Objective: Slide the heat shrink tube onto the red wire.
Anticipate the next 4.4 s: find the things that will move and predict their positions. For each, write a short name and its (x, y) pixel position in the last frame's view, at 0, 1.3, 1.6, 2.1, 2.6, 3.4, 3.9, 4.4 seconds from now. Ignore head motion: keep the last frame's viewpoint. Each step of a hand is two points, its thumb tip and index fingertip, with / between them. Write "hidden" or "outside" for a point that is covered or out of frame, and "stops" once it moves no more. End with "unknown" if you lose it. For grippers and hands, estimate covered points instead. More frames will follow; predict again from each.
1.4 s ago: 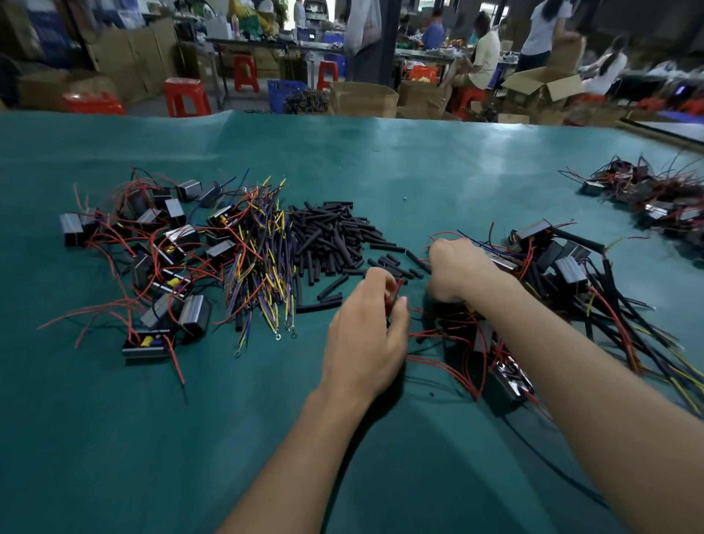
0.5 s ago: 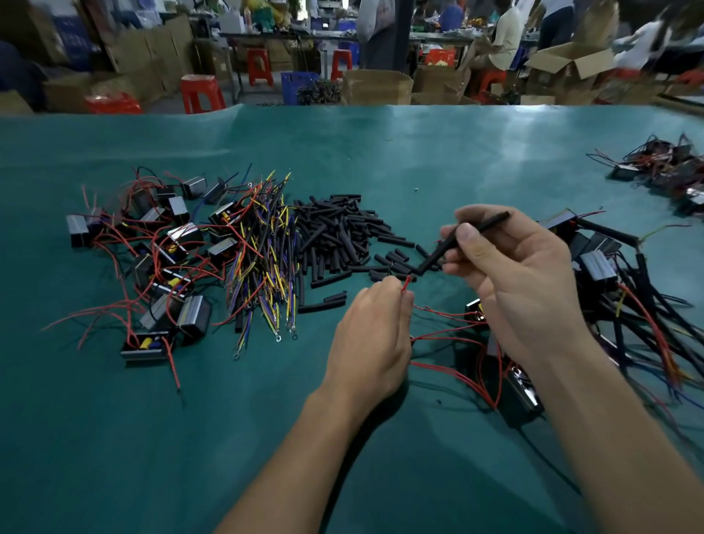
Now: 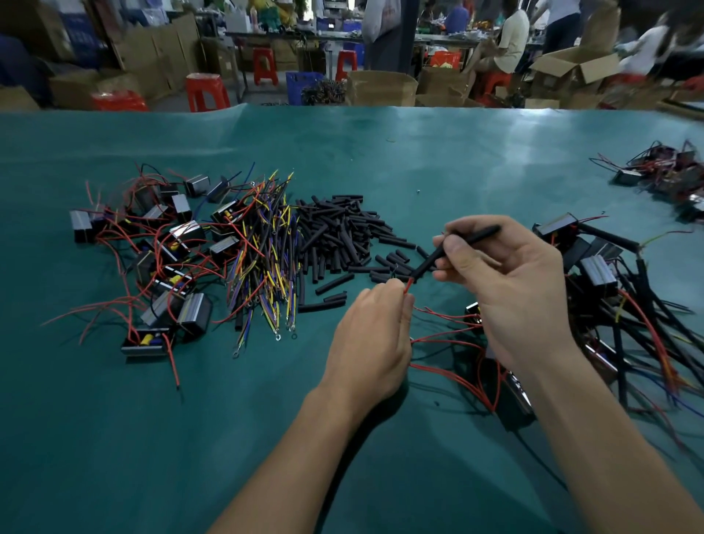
black electronic module with red wires: (410, 347) (412, 351) (416, 347) (421, 347) (412, 348) (408, 351) (406, 349) (394, 359)
black heat shrink tube: (431, 260) (449, 251) (442, 255) (436, 260) (434, 260) (439, 265) (449, 265) (441, 269)
black heat shrink tube: (482, 233) (476, 257) (465, 266) (462, 268) (458, 271) (463, 278) (471, 272) (437, 288)
left hand: (408, 292)/(400, 314) (413, 290)/(399, 319) (413, 291)/(402, 319) (414, 294)/(404, 311) (412, 294)/(404, 311) (417, 292)/(408, 314) (410, 294)/(407, 312) (407, 297)/(414, 307)
right hand: (446, 242)/(449, 233) (440, 258)/(441, 255) (425, 266)/(434, 263) (422, 263)/(429, 262) (415, 265)/(426, 268) (425, 272)/(428, 274) (424, 270)/(439, 279) (429, 265)/(428, 267)

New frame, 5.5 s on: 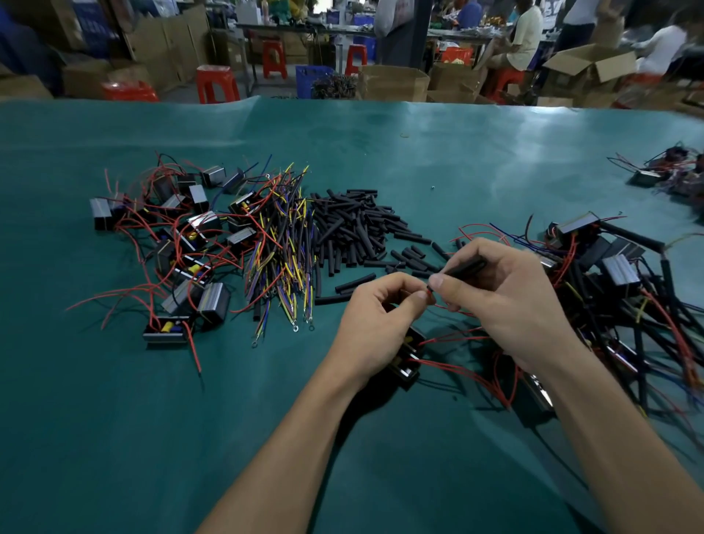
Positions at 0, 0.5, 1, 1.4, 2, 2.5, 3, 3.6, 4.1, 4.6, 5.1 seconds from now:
black electronic module with red wires: (407, 357) (405, 360) (402, 361) (401, 361) (397, 360) (401, 352) (401, 351) (394, 357) (391, 362) (410, 355) (397, 352)
black heat shrink tube: (460, 269) (463, 273) (466, 279) (463, 275) (466, 282) (459, 278) (447, 278) (420, 295) (413, 311) (387, 316) (382, 307)
black heat shrink tube: (471, 272) (477, 277) (479, 284) (485, 279) (479, 286) (476, 278) (466, 280) (442, 297) (433, 312) (418, 315) (447, 261)
left hand: (426, 293)/(433, 303) (436, 305)/(438, 314) (431, 311)/(439, 318) (433, 307)/(440, 315) (427, 309)/(435, 315) (432, 301)/(423, 297) (391, 327)/(388, 309) (385, 326)/(392, 321) (380, 337)/(383, 334) (402, 319)/(407, 310) (382, 315)/(391, 301)
right hand: (429, 279)/(447, 279) (441, 285)/(446, 284) (438, 300)/(436, 289) (433, 284)/(441, 289) (447, 305)/(438, 295) (432, 296)/(435, 291) (417, 293)/(425, 291) (394, 314)/(407, 313) (383, 333)/(393, 327) (389, 342)/(402, 350) (425, 274)/(428, 266)

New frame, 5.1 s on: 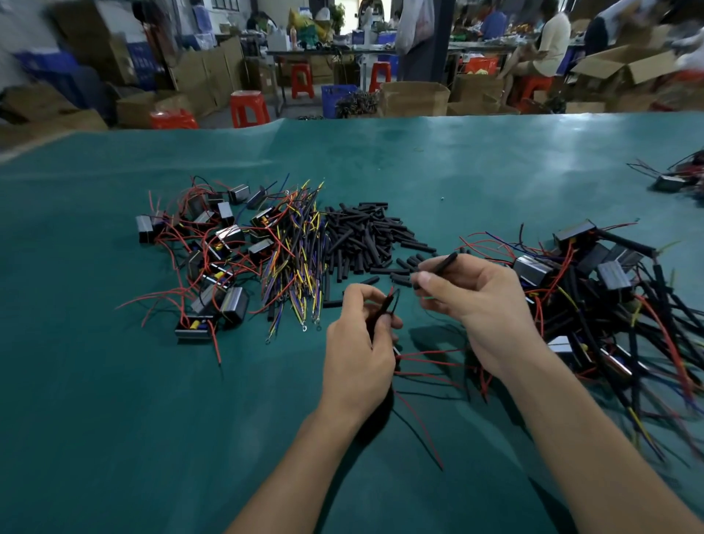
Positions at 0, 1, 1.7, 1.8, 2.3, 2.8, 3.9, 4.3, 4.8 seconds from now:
black electronic module with red wires: (394, 350) (394, 358) (391, 361) (391, 360) (392, 359) (391, 359) (392, 362) stops
black heat shrink tube: (440, 266) (430, 272) (425, 276) (425, 277) (424, 277) (421, 276) (413, 284) (419, 280) (421, 284)
left hand: (381, 317)/(388, 303) (388, 316)/(406, 298) (386, 304)/(390, 296) (384, 303)/(388, 298) (380, 301)/(383, 301) (381, 301)/(384, 301) (384, 304)/(390, 305) (385, 302)/(389, 310) (389, 306)/(391, 314)
right hand: (420, 278)/(423, 272) (415, 284)/(414, 278) (414, 290)/(410, 277) (413, 291)/(410, 278) (414, 284)/(411, 273) (411, 280)/(411, 272) (394, 296)/(399, 285) (401, 289)/(407, 284) (404, 283)/(423, 293)

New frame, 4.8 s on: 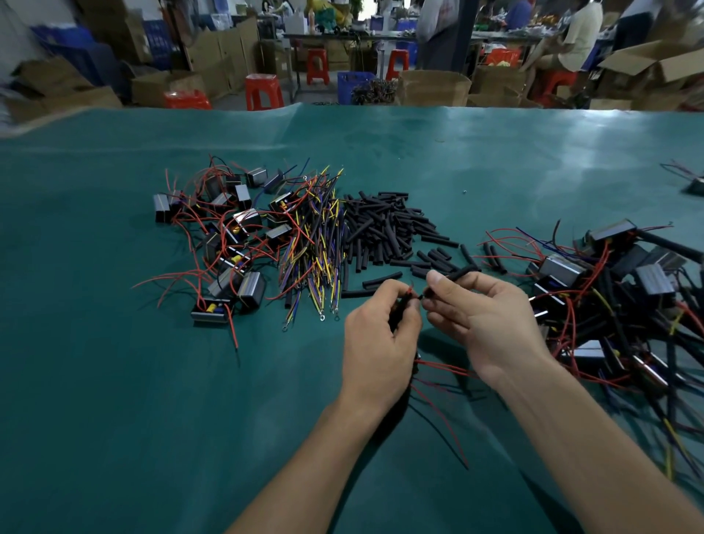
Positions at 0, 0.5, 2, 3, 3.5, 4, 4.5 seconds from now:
black electronic module with red wires: (415, 361) (416, 361) (423, 344) (426, 354) (426, 356) (418, 365) (421, 359)
black heat shrink tube: (398, 308) (400, 310) (402, 325) (403, 325) (406, 322) (402, 320) (409, 313)
black heat shrink tube: (450, 277) (442, 281) (442, 291) (426, 305) (421, 306) (411, 310) (422, 309)
left hand: (413, 299)/(415, 307) (414, 301)/(414, 314) (410, 320)/(414, 318) (417, 319)/(420, 316) (416, 318)/(419, 316) (423, 309)/(425, 306) (430, 311)/(437, 308)
right hand: (432, 275)/(450, 288) (425, 288)/(432, 287) (420, 312)/(422, 300) (430, 298)/(424, 285) (424, 311)/(424, 298) (424, 301)/(424, 296) (433, 293)/(436, 296)

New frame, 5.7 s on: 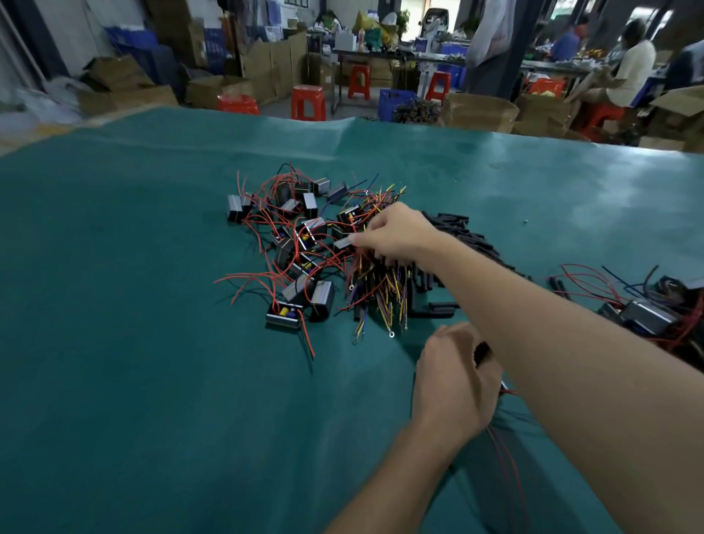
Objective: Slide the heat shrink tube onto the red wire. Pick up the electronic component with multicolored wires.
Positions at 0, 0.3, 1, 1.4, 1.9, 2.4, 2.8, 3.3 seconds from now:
black electronic module with red wires: (500, 388) (502, 388) (498, 385) (493, 379) stops
black heat shrink tube: (481, 352) (482, 351) (487, 340) (479, 332) (478, 332) (478, 329) (472, 325) (477, 324)
black heat shrink tube: (486, 353) (489, 349) (501, 335) (489, 327) (490, 327) (490, 327) (485, 323) (486, 321)
black-sleeved yellow and blue wire: hidden (387, 243) (507, 241) (586, 329) (596, 318) (556, 354) (540, 362) (550, 370)
left hand: (484, 356)/(495, 370) (487, 356)/(501, 353) (504, 337)/(506, 326) (494, 331)/(498, 313) (496, 330)/(497, 318) (491, 331)/(496, 312) (484, 330)/(483, 323) (484, 333)/(487, 325)
right hand: (349, 238)/(366, 250) (381, 231)/(398, 232) (500, 215)/(478, 210) (567, 273)/(558, 286) (635, 277)/(615, 277) (540, 342)/(537, 287) (523, 351)/(525, 285) (517, 310)/(510, 299)

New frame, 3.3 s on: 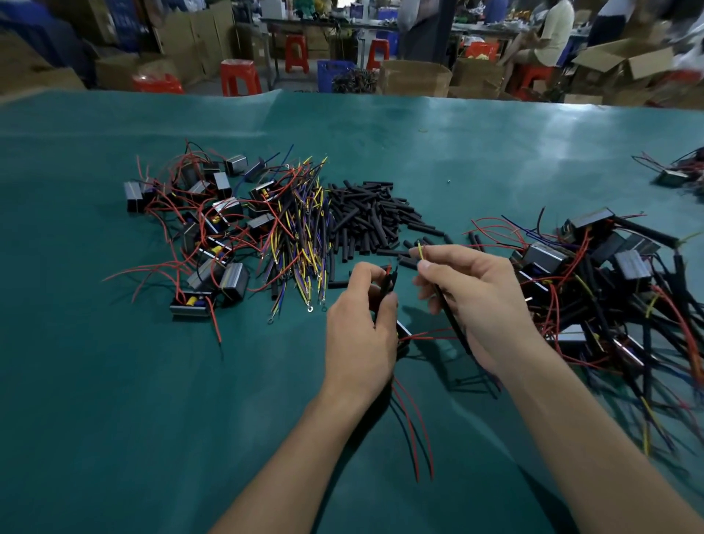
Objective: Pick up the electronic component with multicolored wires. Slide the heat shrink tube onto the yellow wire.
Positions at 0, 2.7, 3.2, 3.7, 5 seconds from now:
black-sleeved yellow and blue wire: hidden hidden hidden (300, 204) (465, 258)

